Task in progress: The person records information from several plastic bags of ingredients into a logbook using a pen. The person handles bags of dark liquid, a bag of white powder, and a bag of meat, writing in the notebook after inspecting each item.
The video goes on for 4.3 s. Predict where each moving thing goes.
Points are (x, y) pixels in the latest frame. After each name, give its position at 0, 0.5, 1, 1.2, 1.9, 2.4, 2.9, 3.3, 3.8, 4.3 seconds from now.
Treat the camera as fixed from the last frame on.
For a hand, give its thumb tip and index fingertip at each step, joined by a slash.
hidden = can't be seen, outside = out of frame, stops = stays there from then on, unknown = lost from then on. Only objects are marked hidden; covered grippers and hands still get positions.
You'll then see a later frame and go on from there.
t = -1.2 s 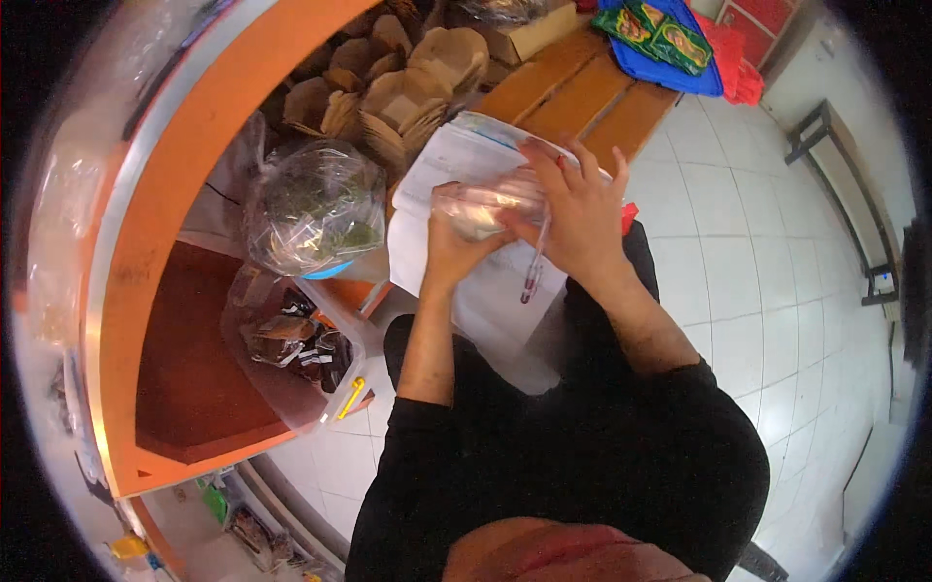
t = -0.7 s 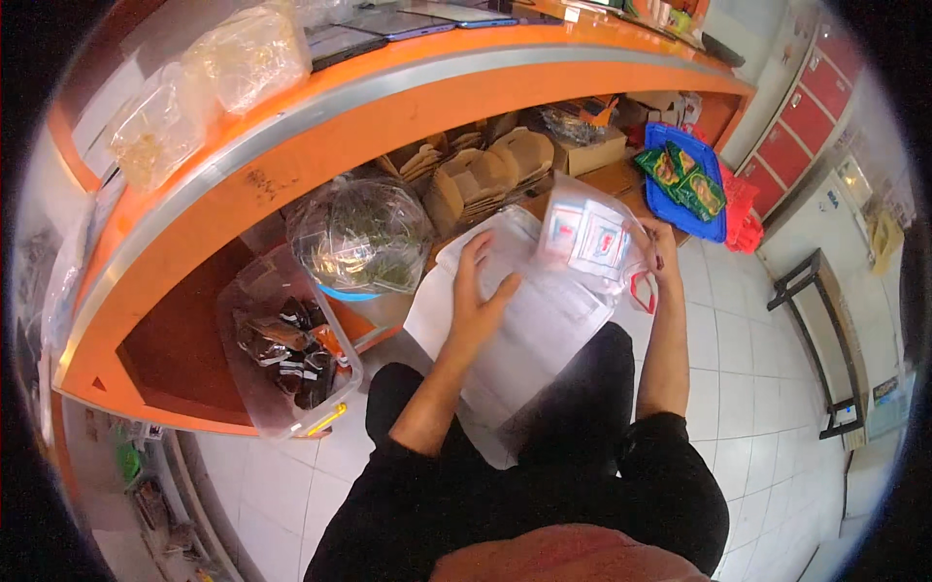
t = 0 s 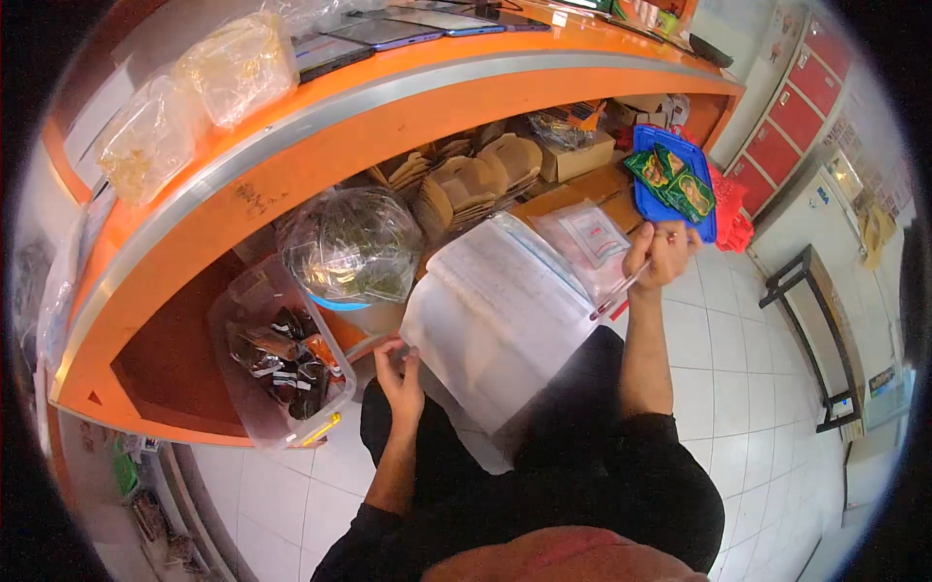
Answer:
red ballpoint pen: (620, 291) (599, 263) (590, 271) (586, 274) (578, 298) (562, 302) (558, 301) (545, 291) (556, 282) (577, 256)
white paper logbook: (498, 317) (482, 307) (482, 307) (482, 307) (482, 307) (482, 307) (482, 307) (482, 307) (490, 297) (492, 303)
left hand: (412, 348)/(400, 342) (529, 361)/(510, 323) (552, 358)/(525, 317) (550, 354)/(524, 316) (556, 400)/(537, 350) (550, 401)/(539, 351) (545, 401)/(542, 355) (545, 404)/(539, 354) (547, 386)/(531, 341) (545, 385)/(531, 343)
right hand: (643, 220)/(645, 235) (567, 242)/(564, 261) (547, 265)/(549, 284) (551, 257)/(549, 280) (532, 281)/(532, 298) (514, 297)/(529, 319) (512, 294)/(526, 315) (500, 285)/(512, 307) (507, 280)/(525, 299) (539, 260)/(552, 276)

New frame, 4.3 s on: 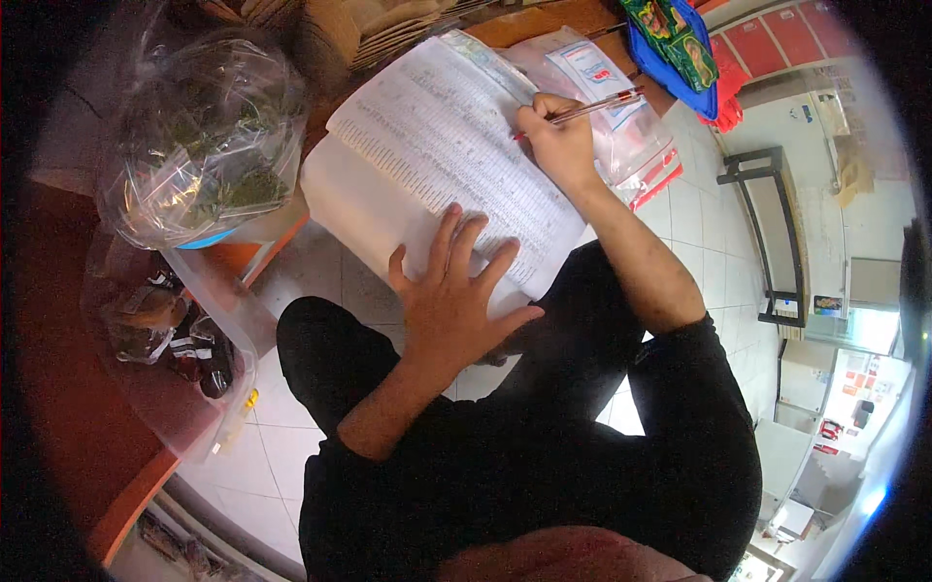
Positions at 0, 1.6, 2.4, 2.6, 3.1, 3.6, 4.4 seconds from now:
clear plastic bag of meat with label: (600, 99) (600, 99) (600, 99) (600, 99) (600, 99) (592, 95) (321, 396)
red ballpoint pen: (581, 112) (575, 110) (550, 116) (498, 69) hidden hidden (552, 375)
white paper logbook: (441, 178) (441, 178) (441, 178) (448, 188) (473, 163) (497, 154) (480, 169)
left hand: (534, 308)/(510, 245) (528, 300)/(509, 245) (526, 296)/(509, 243) (401, 255)/(365, 229) (504, 294)/(480, 192) (534, 235)/(520, 171) (289, 420)/(257, 396)
right hand: (516, 111)/(537, 136) (506, 111)/(530, 133) (537, 89)/(548, 118) (509, 101)/(507, 104) (511, 151)/(493, 118) (618, 131)/(630, 110) (480, 400)/(393, 343)

